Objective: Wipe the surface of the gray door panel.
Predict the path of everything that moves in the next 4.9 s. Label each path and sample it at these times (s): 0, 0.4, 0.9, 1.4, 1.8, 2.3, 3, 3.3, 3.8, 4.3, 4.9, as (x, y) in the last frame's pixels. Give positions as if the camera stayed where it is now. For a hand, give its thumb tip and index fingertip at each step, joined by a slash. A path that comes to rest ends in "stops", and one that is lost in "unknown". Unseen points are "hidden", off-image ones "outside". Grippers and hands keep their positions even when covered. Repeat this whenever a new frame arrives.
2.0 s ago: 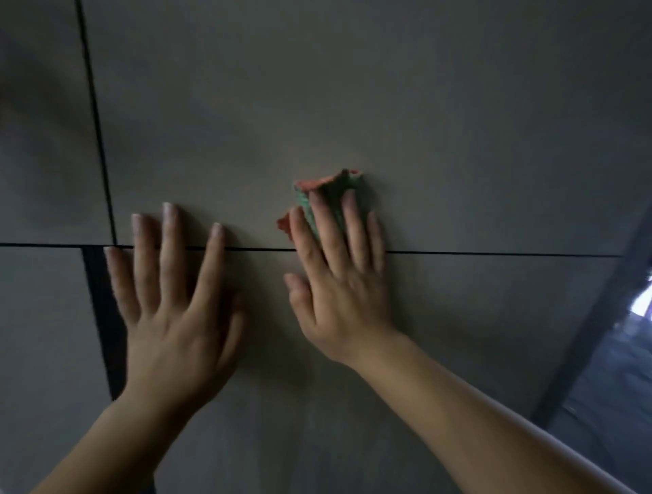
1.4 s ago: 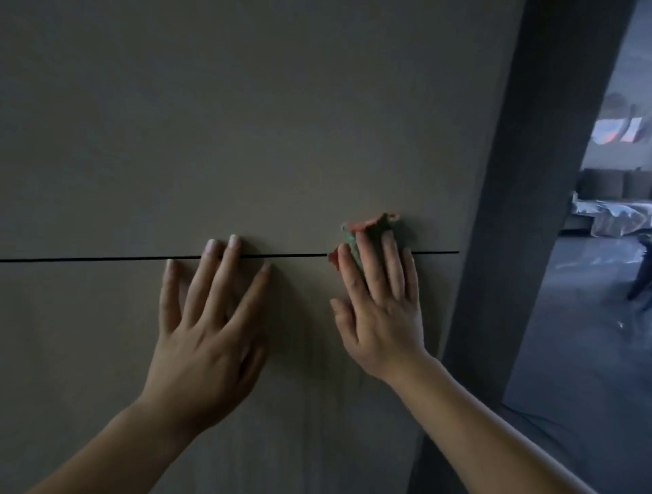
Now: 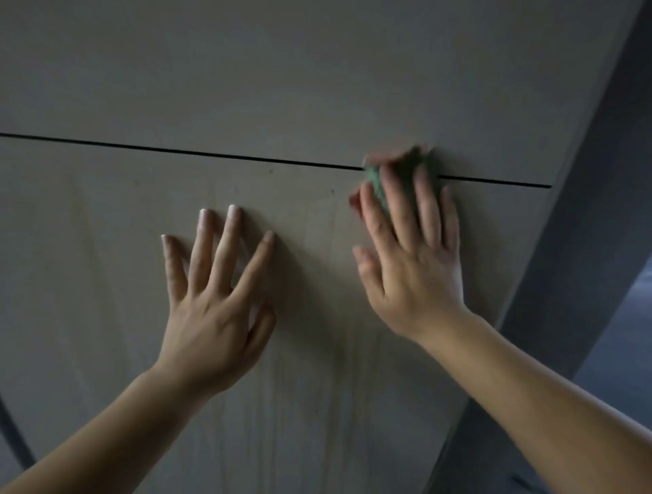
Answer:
green and orange cleaning cloth: (397, 183) (346, 179) (304, 154) (208, 228) (162, 170) (128, 235) outside outside outside outside outside
left hand: (269, 296)/(262, 230) (239, 297)/(229, 232) (206, 298)/(195, 233) (138, 291)/(114, 230) (117, 291)/(86, 239) (95, 302)/(47, 255) (43, 309)/outside outside outside outside (2, 331)/outside
right hand: (358, 240)/(375, 178) (321, 241)/(326, 175) (270, 235)/(275, 165) (201, 293)/(184, 234) (166, 250)/(138, 180) (150, 297)/(104, 244) (7, 216)/outside (32, 282)/outside outside outside outside

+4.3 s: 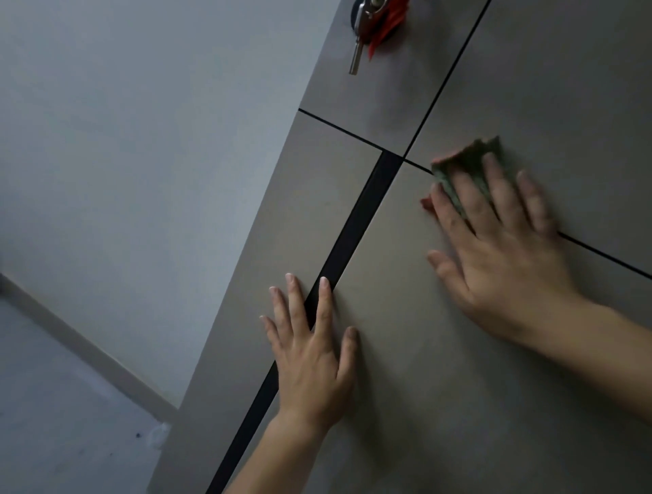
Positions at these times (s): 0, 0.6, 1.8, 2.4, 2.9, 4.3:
green and orange cleaning cloth: (469, 180) (316, 205) (337, 237) (299, 250) (360, 316) (346, 436)
left hand: (349, 329)/(321, 280) (338, 340)/(310, 290) (364, 262)/(344, 211) (330, 260)/(303, 221) (399, 333)/(370, 289) (369, 426)/(329, 404)
right hand: (434, 244)/(444, 177) (322, 263)/(312, 216) (454, 349)/(436, 297) (440, 382)/(425, 330) (457, 410)/(449, 353) (428, 444)/(414, 391)

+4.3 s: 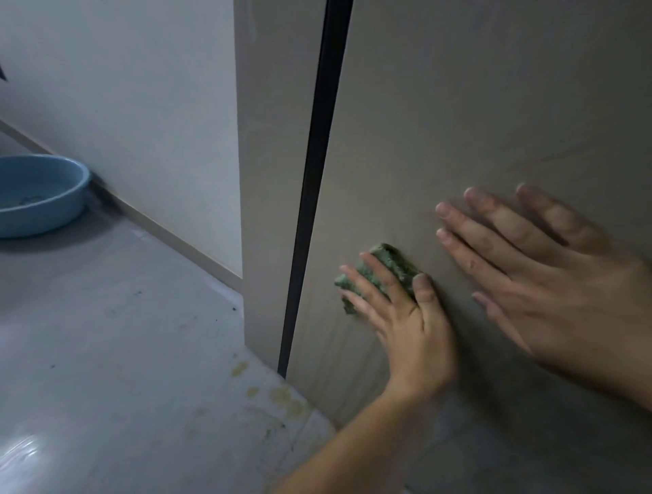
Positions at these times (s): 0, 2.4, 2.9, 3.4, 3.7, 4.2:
green and orange cleaning cloth: (377, 278) (271, 328) (294, 356) (317, 383) (331, 400) (346, 368)
left hand: (407, 269)/(354, 246) (278, 321)/(255, 312) unknown
right hand: (477, 276)/(455, 210) (357, 330)/(334, 284) unknown

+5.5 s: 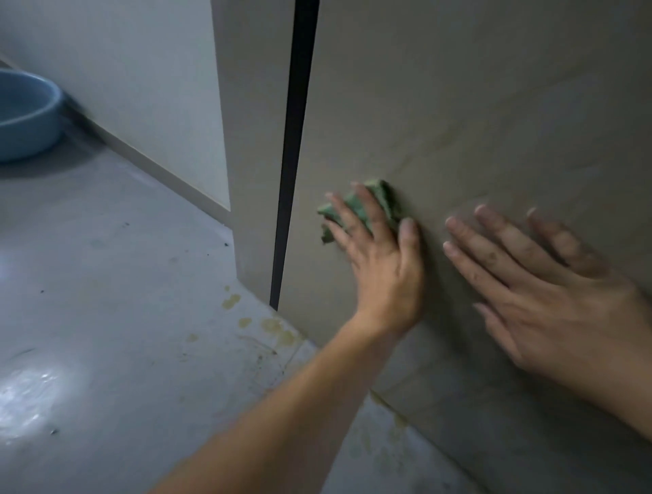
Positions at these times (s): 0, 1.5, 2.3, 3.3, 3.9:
green and orange cleaning cloth: (359, 212) (451, 59) outside outside (428, 161)
left hand: (409, 217)/(356, 179) (501, 111)/(498, 0) unknown
right hand: (482, 287)/(462, 222) (558, 216)/(557, 118) outside outside outside

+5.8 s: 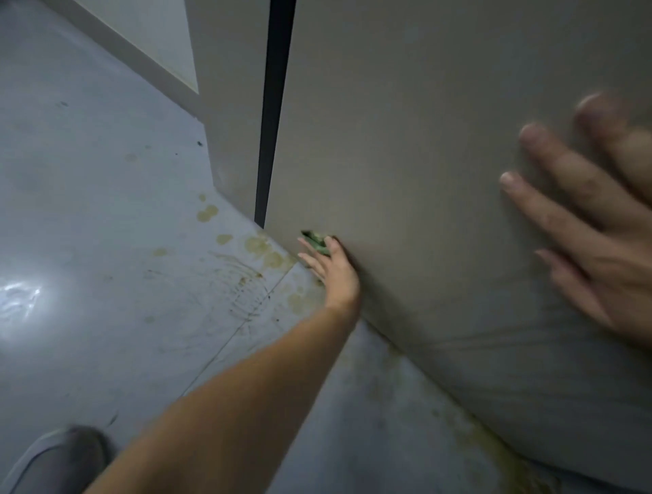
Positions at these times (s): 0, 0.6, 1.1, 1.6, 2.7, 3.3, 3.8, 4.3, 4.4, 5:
green and orange cleaning cloth: (317, 247) (380, 271) (459, 301) hidden hidden hidden hidden hidden hidden outside

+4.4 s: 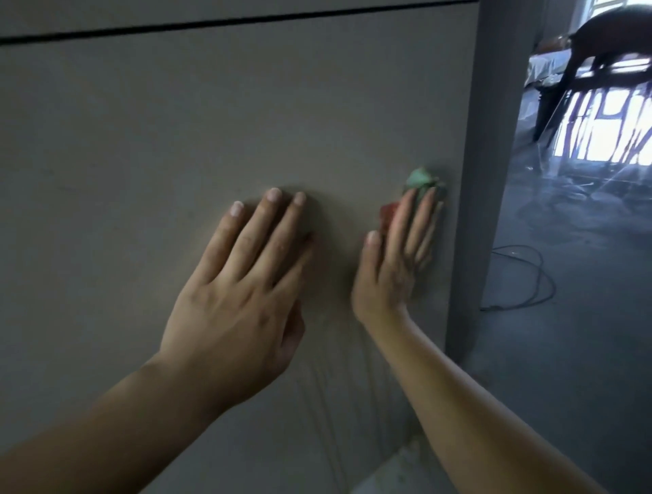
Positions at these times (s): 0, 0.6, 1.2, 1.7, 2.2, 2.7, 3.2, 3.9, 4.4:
green and orange cleaning cloth: (412, 202) (438, 302) (437, 335) (437, 386) (416, 424) (413, 424) (411, 374) (415, 311) (357, 327)
left hand: (291, 301)/(297, 236) (343, 336)/(348, 286) (362, 365)/(369, 319) (369, 383)/(372, 335) (371, 381)/(379, 335) (371, 380)/(379, 334) (374, 388)/(386, 334) (304, 382)/(311, 327) (289, 385)/(315, 323)
right hand: (384, 225)/(414, 197) (419, 306)/(447, 291) (420, 332)/(445, 327) (422, 378)/(435, 384) (413, 411)/(424, 413) (407, 414)/(416, 419) (387, 385)/(409, 369) (386, 330)/(415, 307) (325, 367)/(343, 319)

